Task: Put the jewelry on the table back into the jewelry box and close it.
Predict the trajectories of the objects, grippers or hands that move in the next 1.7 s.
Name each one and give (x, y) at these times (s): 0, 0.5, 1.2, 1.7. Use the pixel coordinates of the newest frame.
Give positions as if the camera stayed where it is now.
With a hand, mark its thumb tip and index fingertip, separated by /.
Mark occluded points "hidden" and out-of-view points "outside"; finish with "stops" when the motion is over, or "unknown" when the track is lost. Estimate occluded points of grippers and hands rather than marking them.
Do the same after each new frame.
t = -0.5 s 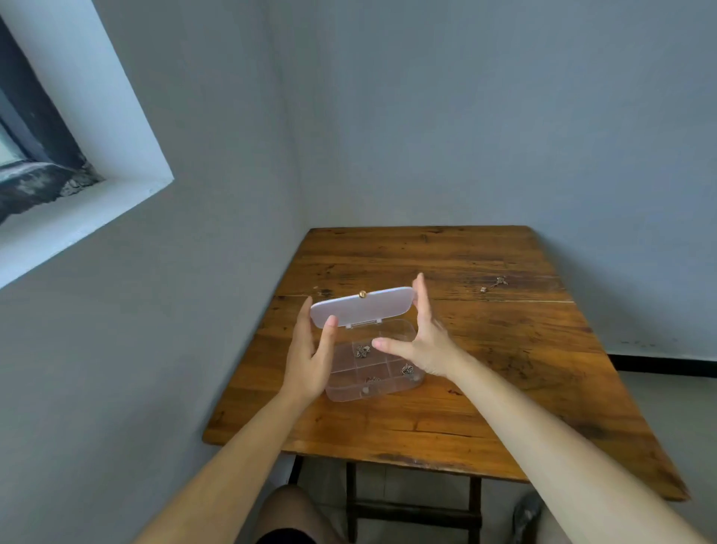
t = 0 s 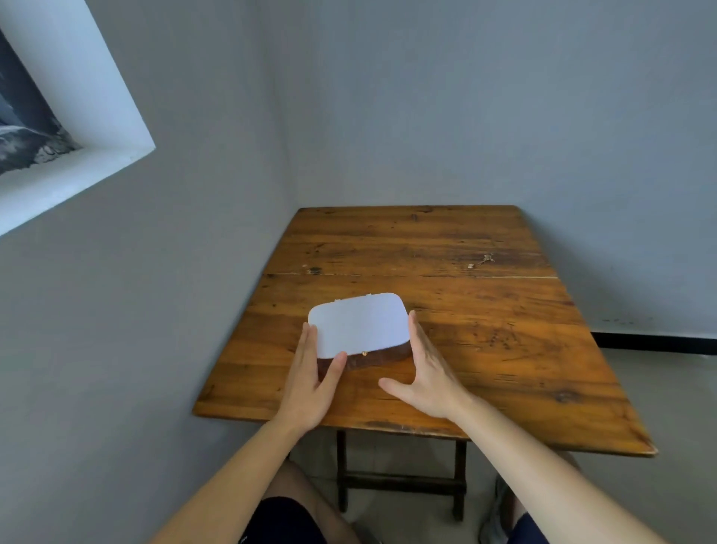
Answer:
jewelry box with white lid: (360, 331) (367, 327) (310, 297) (287, 290)
left hand: (345, 351)/(315, 318) (356, 325)/(360, 302) (331, 302)/(311, 285) (315, 303)/(297, 279)
right hand: (376, 378)/(412, 310) (379, 369)/(415, 315) (378, 366)/(411, 321) (378, 367)/(406, 323)

